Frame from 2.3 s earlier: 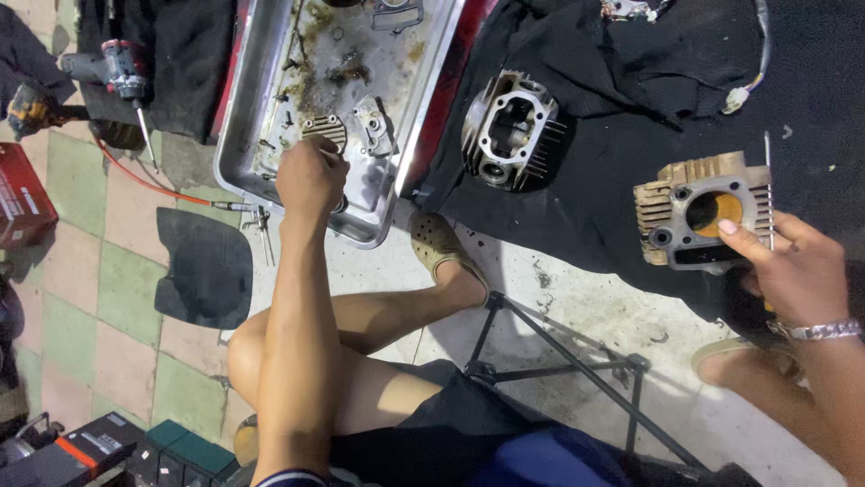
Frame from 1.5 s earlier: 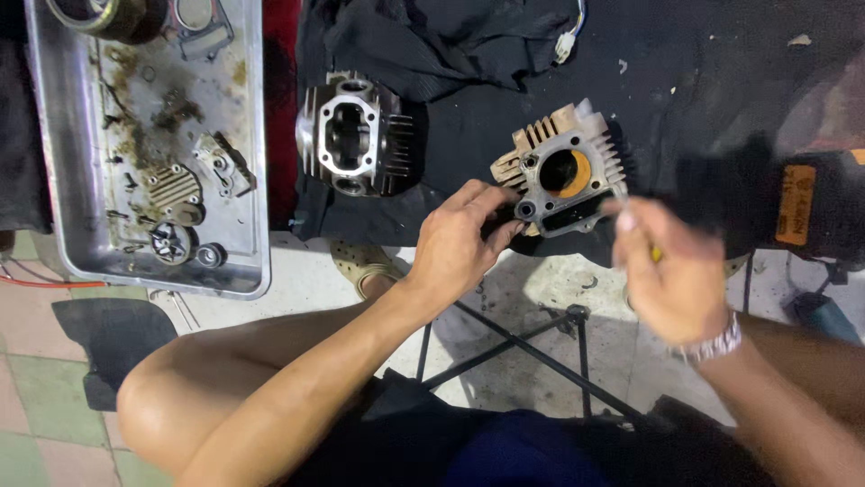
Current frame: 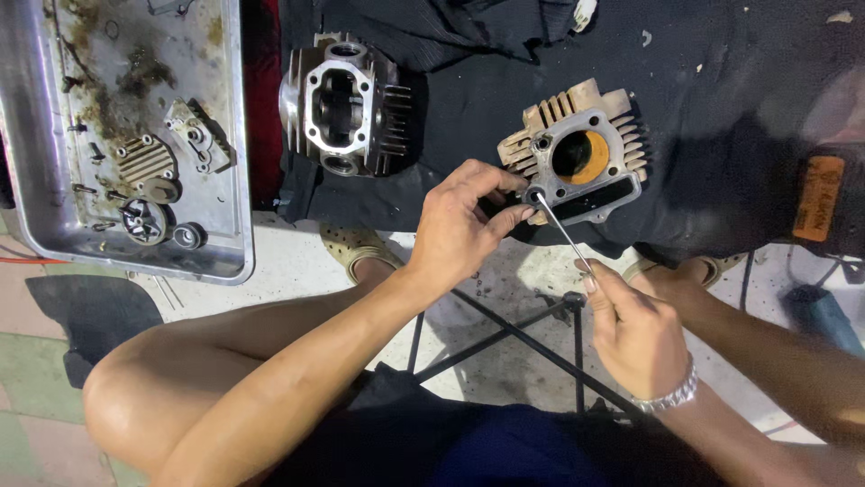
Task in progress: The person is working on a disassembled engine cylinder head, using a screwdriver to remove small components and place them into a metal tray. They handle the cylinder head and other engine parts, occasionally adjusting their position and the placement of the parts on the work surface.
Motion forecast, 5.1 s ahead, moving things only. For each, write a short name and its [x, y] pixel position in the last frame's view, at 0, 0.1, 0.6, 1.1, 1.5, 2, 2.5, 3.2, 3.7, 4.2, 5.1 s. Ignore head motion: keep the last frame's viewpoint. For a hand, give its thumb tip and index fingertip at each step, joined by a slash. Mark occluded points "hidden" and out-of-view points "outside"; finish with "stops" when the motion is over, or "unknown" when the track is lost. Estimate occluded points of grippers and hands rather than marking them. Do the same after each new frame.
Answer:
finned engine cylinder block: [576, 158] [577, 157] [577, 155] [576, 156] [575, 157] [573, 149] [574, 149] [584, 157] [574, 159] [575, 160] [636, 134]
yellow-handled screwdriver: [578, 254] [579, 254] [584, 240] [598, 254] [598, 241] [619, 234] [619, 232] [641, 187] [607, 202] [605, 183] [704, 148]
left hand: [529, 213]/[523, 184] [530, 213]/[525, 183] [530, 211]/[523, 183] [529, 216]/[520, 188] [535, 219]/[521, 188] [525, 213]/[524, 202] [528, 216]/[523, 190] [537, 218]/[541, 204] [526, 217]/[501, 202] [530, 222]/[509, 205] [612, 220]/[584, 130]
right hand: [589, 284]/[590, 262] [589, 285]/[590, 263] [591, 271]/[593, 248] [613, 288]/[616, 265] [614, 271]/[617, 244] [627, 255]/[621, 237] [625, 251]/[619, 234] [642, 218]/[638, 205] [597, 227]/[601, 214] [600, 210]/[603, 203] [692, 150]/[690, 134]

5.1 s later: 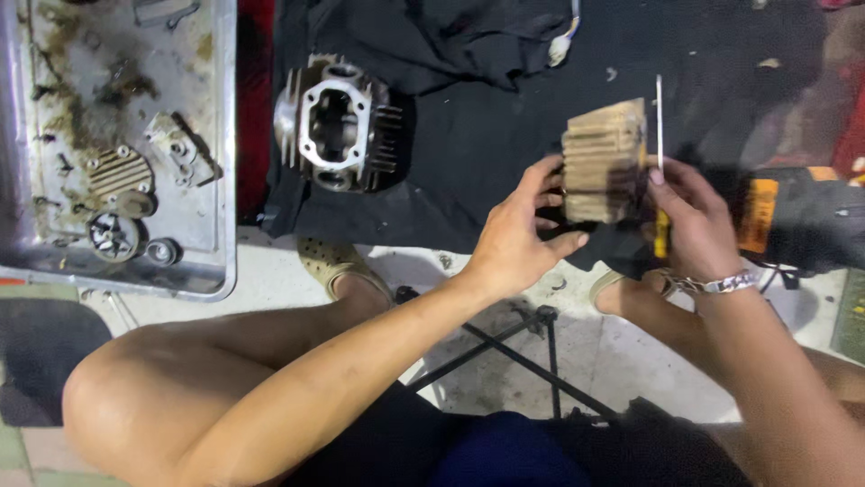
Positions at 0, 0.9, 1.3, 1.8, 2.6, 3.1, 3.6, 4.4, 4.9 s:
finned engine cylinder block: [604, 162] [638, 151] [662, 147] [661, 152] [601, 170] [603, 164] [603, 164] [610, 167] [599, 158]
yellow-handled screwdriver: [661, 176] [676, 183] [707, 213] [739, 170] [648, 161] [636, 170] [629, 154] [686, 219] [663, 254]
left hand: [586, 239]/[559, 158] [595, 194]/[579, 126] [643, 180]/[621, 129] [655, 176]/[640, 123] [558, 206]/[554, 161] [515, 255]/[513, 204] [514, 257]/[511, 206] [602, 206]/[608, 123] [667, 220]/[640, 126]
right hand: [651, 178]/[649, 164] [682, 170]/[665, 168] [731, 158]/[700, 174] [717, 160]/[696, 189] [639, 192]/[654, 164] [642, 187]/[648, 171] [628, 188]/[641, 159] [697, 252]/[681, 241] [676, 277]/[664, 261]

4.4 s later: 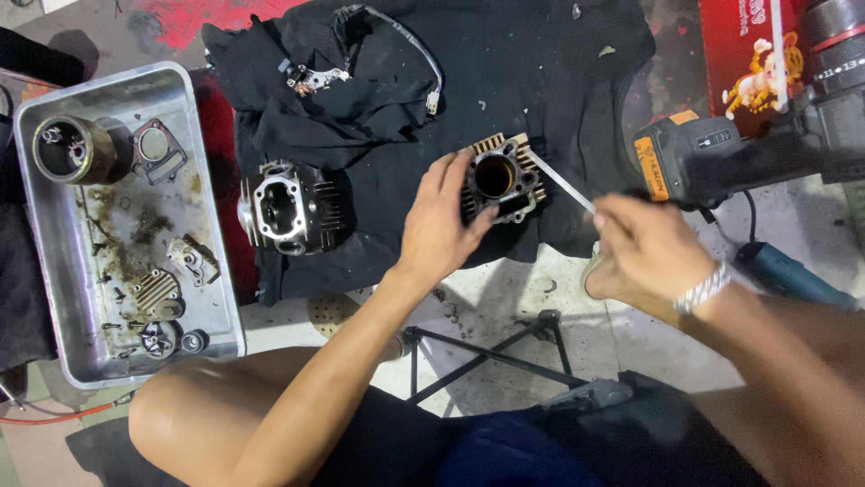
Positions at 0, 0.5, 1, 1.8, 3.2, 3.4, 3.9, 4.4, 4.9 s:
yellow-handled screwdriver: [581, 200] [575, 234] [573, 231] [558, 226] [504, 204] [528, 176] [532, 170] [545, 157] [526, 144]
left hand: [492, 212]/[466, 151] [558, 206]/[502, 143] [558, 199]/[503, 146] [540, 191]/[505, 149] [327, 242]/[332, 236] [195, 285]/[191, 287] [325, 251]/[314, 244] [408, 245]/[399, 234] [415, 248]/[405, 233]
right hand: [597, 224]/[589, 220] [589, 252]/[581, 241] [586, 248]/[576, 235] [567, 243]/[564, 229] [514, 222]/[510, 222] [534, 195]/[533, 200] [532, 199]/[535, 175] [533, 196]/[537, 179] [530, 181]/[536, 177]

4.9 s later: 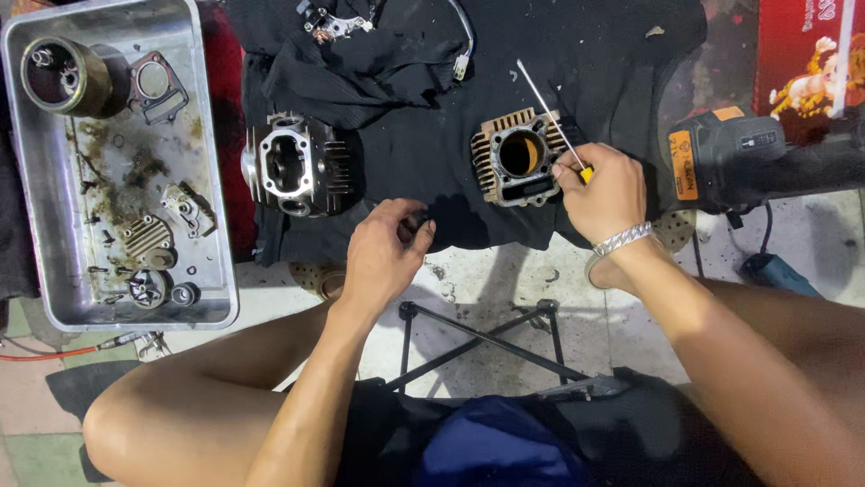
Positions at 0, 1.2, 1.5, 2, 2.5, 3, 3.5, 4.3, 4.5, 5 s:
yellow-handled screwdriver: [560, 130] [582, 122] [618, 88] [546, 196] [578, 185] [571, 227] [568, 225] [567, 246] [565, 244] [566, 235]
left hand: [432, 227]/[422, 210] [440, 233]/[429, 212] [442, 235]/[433, 215] [507, 256]/[502, 257] [433, 195]/[429, 207] [478, 205]/[457, 168] [501, 232]/[469, 178] stops
right hand: [559, 169]/[566, 166] [554, 169]/[570, 169] [575, 153]/[598, 151] [520, 247]/[544, 251] [580, 212]/[567, 210] [585, 250]/[580, 239] [577, 247]/[576, 231] [578, 271]/[579, 254] [572, 264]/[568, 252] [581, 264]/[583, 244]

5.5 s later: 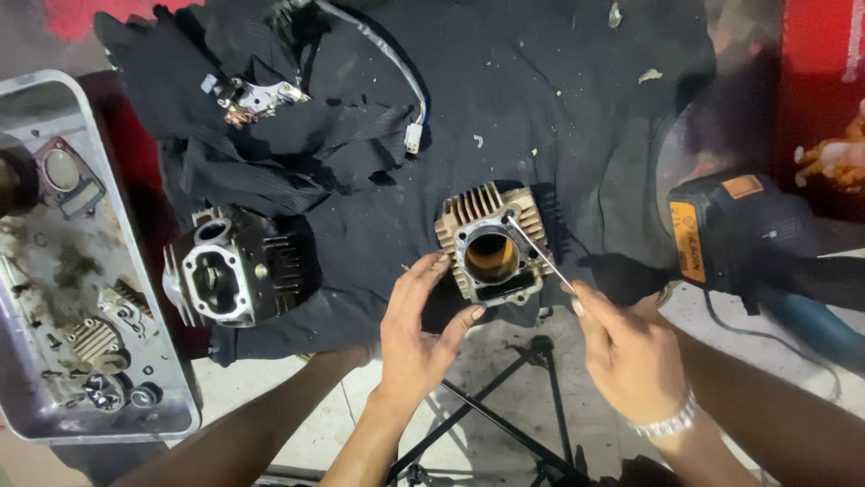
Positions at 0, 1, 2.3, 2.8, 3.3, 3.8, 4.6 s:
finned engine cylinder block: [492, 246] [498, 244] [494, 238] [495, 237] [501, 236] stops
yellow-handled screwdriver: [562, 279] [590, 289] [586, 297] [580, 315] [538, 325] [507, 320] [534, 205]
left hand: [478, 311]/[444, 262] [487, 305]/[448, 258] [485, 299]/[443, 254] [486, 300]/[446, 251] [489, 301]/[451, 250] [512, 337]/[491, 324] [456, 307]/[449, 293]
right hand: [583, 318]/[580, 291] [602, 316]/[594, 293] [611, 329]/[594, 297] [588, 344]/[580, 316] [553, 349]/[546, 329] [513, 360]/[504, 349] [496, 271]/[553, 223]

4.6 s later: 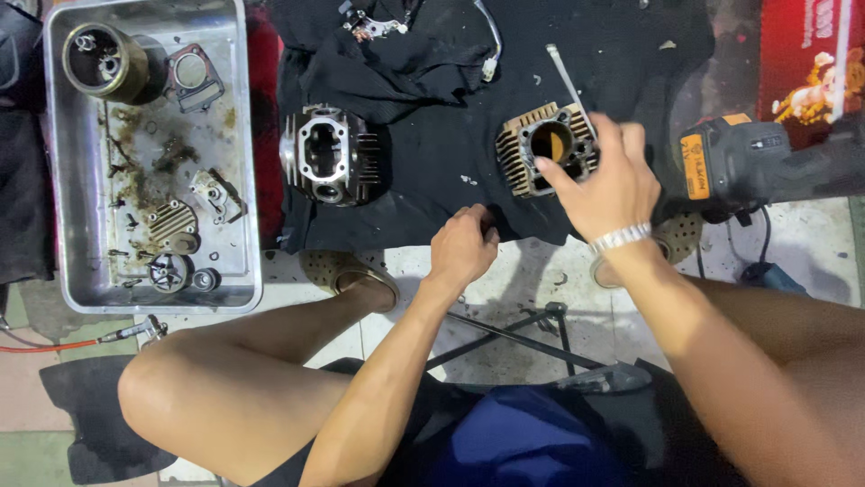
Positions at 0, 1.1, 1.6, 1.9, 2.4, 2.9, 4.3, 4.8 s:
finned engine cylinder block: [547, 149] [630, 130] [626, 129] [592, 125] [549, 127] [531, 136] stops
yellow-handled screwdriver: [578, 106] [677, 97] [669, 96] [637, 77] [558, 89] [584, 93] [636, 70] [676, 83]
silver engine cylinder head: [330, 154] [330, 154] [330, 154] [330, 154] [330, 154] [330, 154] [413, 42] [608, 31]
left hand: [494, 232]/[488, 223] [495, 249]/[482, 219] [496, 248]/[483, 218] [497, 247]/[484, 215] [501, 244]/[488, 215] [493, 235]/[479, 212] [439, 90]/[361, 42] [630, 76]/outside
right hand: [544, 164]/[590, 122] [683, 110]/[666, 117] [673, 109]/[655, 126] [631, 102]/[650, 99] [540, 111]/[574, 105] [588, 111]/[601, 131] [609, 98]/[613, 116] [639, 85]/[643, 91]

